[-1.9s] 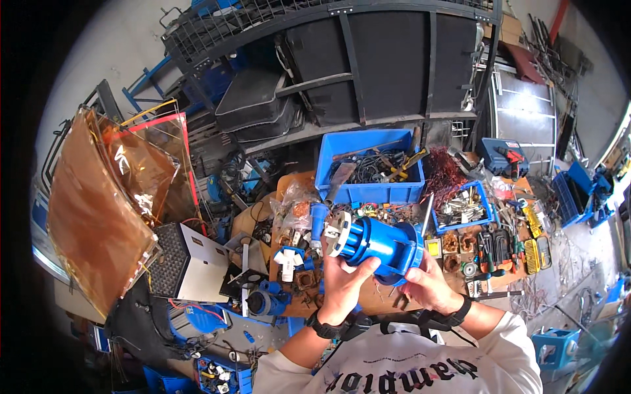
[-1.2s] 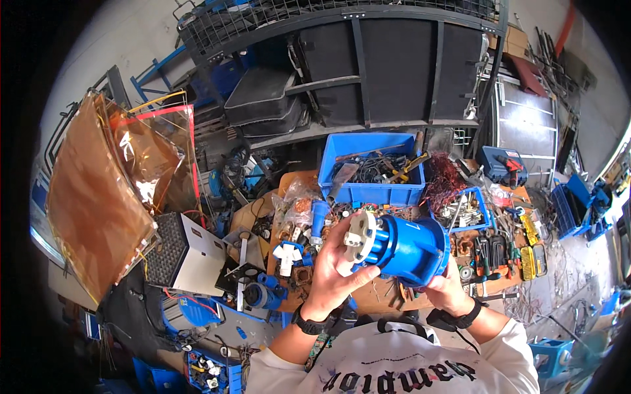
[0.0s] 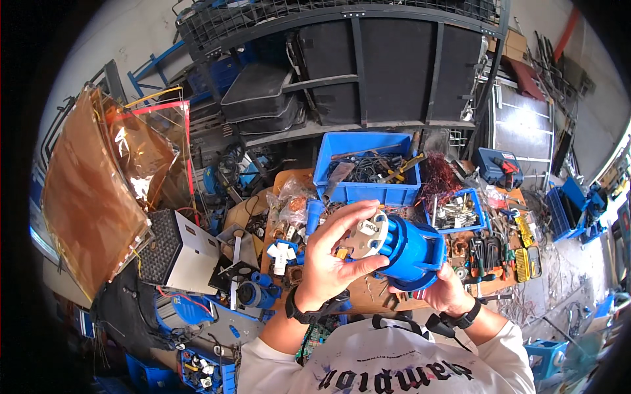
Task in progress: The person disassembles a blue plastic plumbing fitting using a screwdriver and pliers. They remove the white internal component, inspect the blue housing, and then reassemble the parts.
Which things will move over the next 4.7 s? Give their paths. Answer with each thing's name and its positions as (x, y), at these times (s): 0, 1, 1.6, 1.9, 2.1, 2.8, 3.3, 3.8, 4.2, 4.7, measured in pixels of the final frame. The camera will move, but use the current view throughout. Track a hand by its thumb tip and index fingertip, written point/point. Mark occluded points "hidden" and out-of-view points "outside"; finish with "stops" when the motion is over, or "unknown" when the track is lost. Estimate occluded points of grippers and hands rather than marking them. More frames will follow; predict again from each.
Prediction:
blue plastic fitting with hinged lid: (402, 248) (401, 256) (396, 247) (389, 250) (391, 250) (373, 239) (418, 231) (454, 222) (447, 240) (467, 226)
red-handled screwdriver: (435, 219) (455, 235) (451, 242) (446, 250) (447, 252) (459, 251) (486, 257) (522, 231) (505, 231) (502, 209)
left hand: (388, 264)/(372, 209) (373, 274)/(364, 225) (376, 289)/(392, 248) (380, 275)/(383, 241) (390, 274)/(383, 242) (363, 254)/(364, 226) (381, 217)/(402, 219) (418, 216)/(435, 215) (418, 227)/(439, 228) (421, 238)/(441, 259)
right hand: (443, 266)/(405, 242) (426, 295)/(424, 239) (405, 292)/(428, 245) (399, 301)/(419, 246) (397, 304)/(421, 241) (419, 282)/(445, 252) (463, 267)/(477, 269) (508, 244)/(506, 224) (478, 252)/(496, 241) (482, 210)/(492, 211)

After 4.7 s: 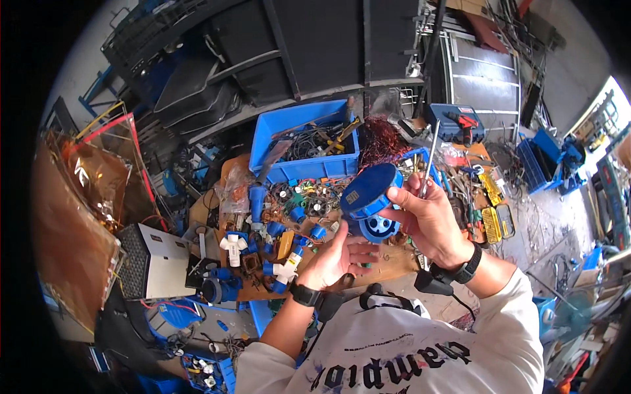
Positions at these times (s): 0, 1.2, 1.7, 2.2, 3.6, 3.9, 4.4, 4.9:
blue plastic fitting with hinged lid: (375, 209) (366, 237) (372, 244) (396, 240) (376, 262) (387, 271) (391, 275) (404, 274)
red-handled screwdriver: (424, 183) (449, 212) (467, 238) (497, 258) (529, 260) (524, 269) (506, 285) (476, 272)
left hand: (339, 220)/(373, 239) (322, 233)/(350, 199) (317, 265)/(338, 202) (375, 254)/(357, 198) (297, 274)/(344, 214) (319, 304)/(347, 227) (328, 303)/(353, 229) (357, 293)/(367, 221)
right hand: (393, 187)/(410, 187) (454, 233)/(457, 210) (477, 256)/(483, 237) (500, 285)/(531, 261) (537, 300)/(569, 247) (520, 306)/(563, 264) (497, 319)/(527, 294) (466, 293)/(490, 271)

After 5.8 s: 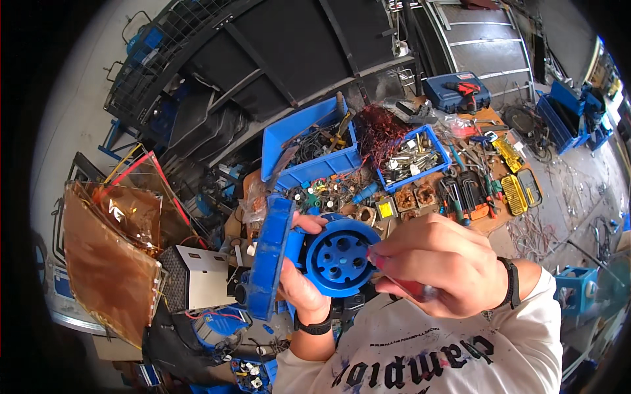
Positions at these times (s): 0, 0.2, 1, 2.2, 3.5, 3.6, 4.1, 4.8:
blue plastic fitting with hinged lid: (329, 255) (328, 259) (326, 265) (325, 263) (319, 254) (318, 254) (322, 265) (323, 267)
red-handled screwdriver: (379, 260) (369, 263) (366, 270) (369, 273) (444, 237) (446, 238) (421, 266) (374, 273)
left hand: (252, 275)/(293, 213) (253, 274)/(293, 214) (271, 253)/(297, 220) (288, 306)/(292, 240) (248, 267)/(285, 218) (244, 267)/(285, 218) (254, 291)/(287, 227) (265, 272)/(292, 224)
right hand: (395, 280)/(389, 259) (389, 278)/(377, 260) (378, 291)/(370, 271) (382, 339)/(378, 337) (466, 297)/(550, 278) (480, 295)/(561, 270) (452, 322)/(504, 318) (385, 291)/(362, 290)

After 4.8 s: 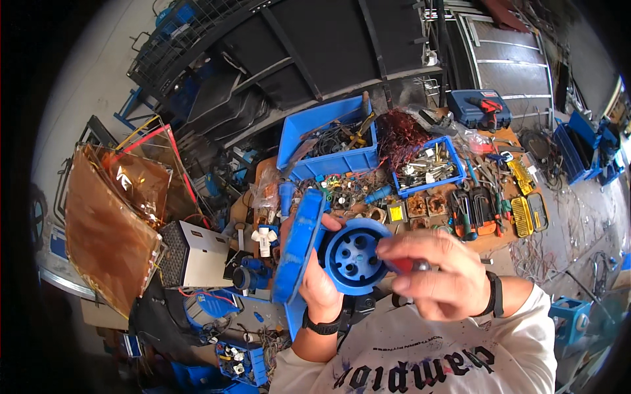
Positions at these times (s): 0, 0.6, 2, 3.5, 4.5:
blue plastic fitting with hinged lid: (342, 254) (342, 252) (332, 246) (336, 256) (329, 254)
red-handled screwdriver: (398, 263) (390, 254) (378, 245) (366, 259) (359, 261)
left hand: (284, 251)/(315, 209) (316, 249)/(309, 215) (292, 256)/(299, 216) (335, 247)/(301, 220) (338, 245)/(301, 218)
right hand: (405, 283)/(387, 277) (409, 279)/(397, 272) (386, 282)/(380, 263) (386, 308)/(381, 298) (373, 275)/(361, 263)

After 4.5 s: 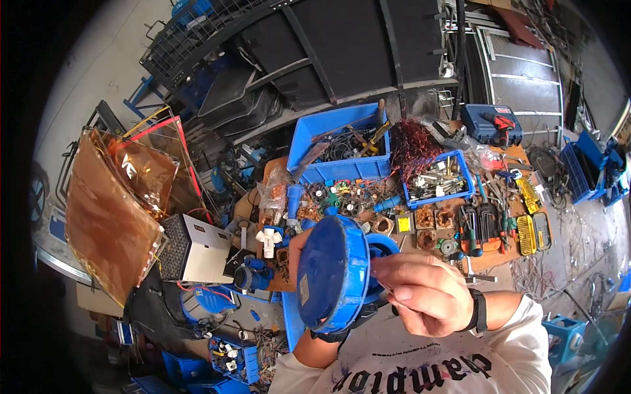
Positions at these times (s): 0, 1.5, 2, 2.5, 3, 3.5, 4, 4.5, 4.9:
blue plastic fitting with hinged lid: (348, 270) (352, 269) (347, 269) (308, 266) (297, 256) (324, 257) (324, 253) (350, 244) (359, 247)
red-handled screwdriver: (383, 283) (391, 275) (371, 256) (305, 240) (277, 241) (310, 239) (312, 237) (357, 229) (382, 223)
left hand: (358, 261)/(322, 231) (333, 251)/(329, 226) (328, 235)/(332, 223) (283, 237)/(292, 231) (285, 235)/(296, 229) (320, 241)/(320, 233) (319, 229)/(325, 224) (345, 225)/(343, 217) (353, 222)/(352, 221)
right hand: (393, 295)/(387, 286) (385, 295)/(379, 267) (379, 274)/(363, 248) (312, 258)/(295, 230) (277, 252)/(274, 229) (309, 246)/(316, 225) (307, 245)/(319, 225) (358, 232)/(367, 201) (379, 206)/(389, 186)

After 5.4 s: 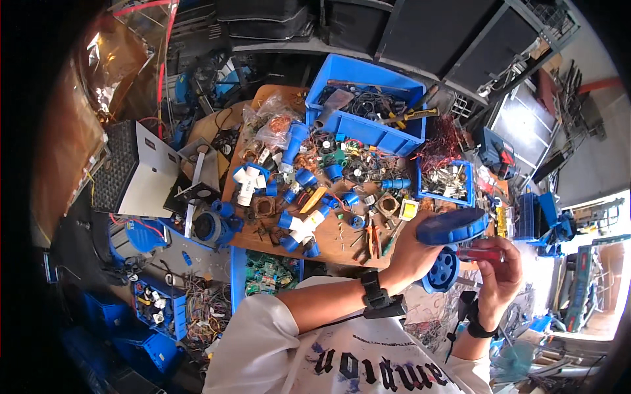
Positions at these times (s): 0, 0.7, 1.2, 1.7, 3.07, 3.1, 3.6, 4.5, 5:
blue plastic fitting with hinged lid: (444, 254) (476, 263) (484, 258) (487, 258) (487, 268) (486, 267) (476, 269) (471, 267) (453, 282)
red-handled screwdriver: (471, 254) (502, 282) (513, 270) (517, 261) (521, 277) (522, 277) (524, 272) (523, 274) (507, 298)
left hand: (450, 234)/(445, 221) (477, 257)/(472, 239) (485, 251)/(483, 235) (487, 249)/(482, 237) (488, 257)/(485, 244) (487, 257)/(484, 244) (479, 252)/(474, 239) (475, 245)/(470, 235) (465, 257)/(458, 236)
right hand: (478, 262)/(500, 235) (500, 289)/(519, 274) (512, 280)/(525, 265) (518, 267)/(531, 250) (521, 284)/(530, 273) (521, 284)/(530, 275) (519, 280)/(531, 266) (516, 285)/(530, 266) (491, 313)/(522, 288)

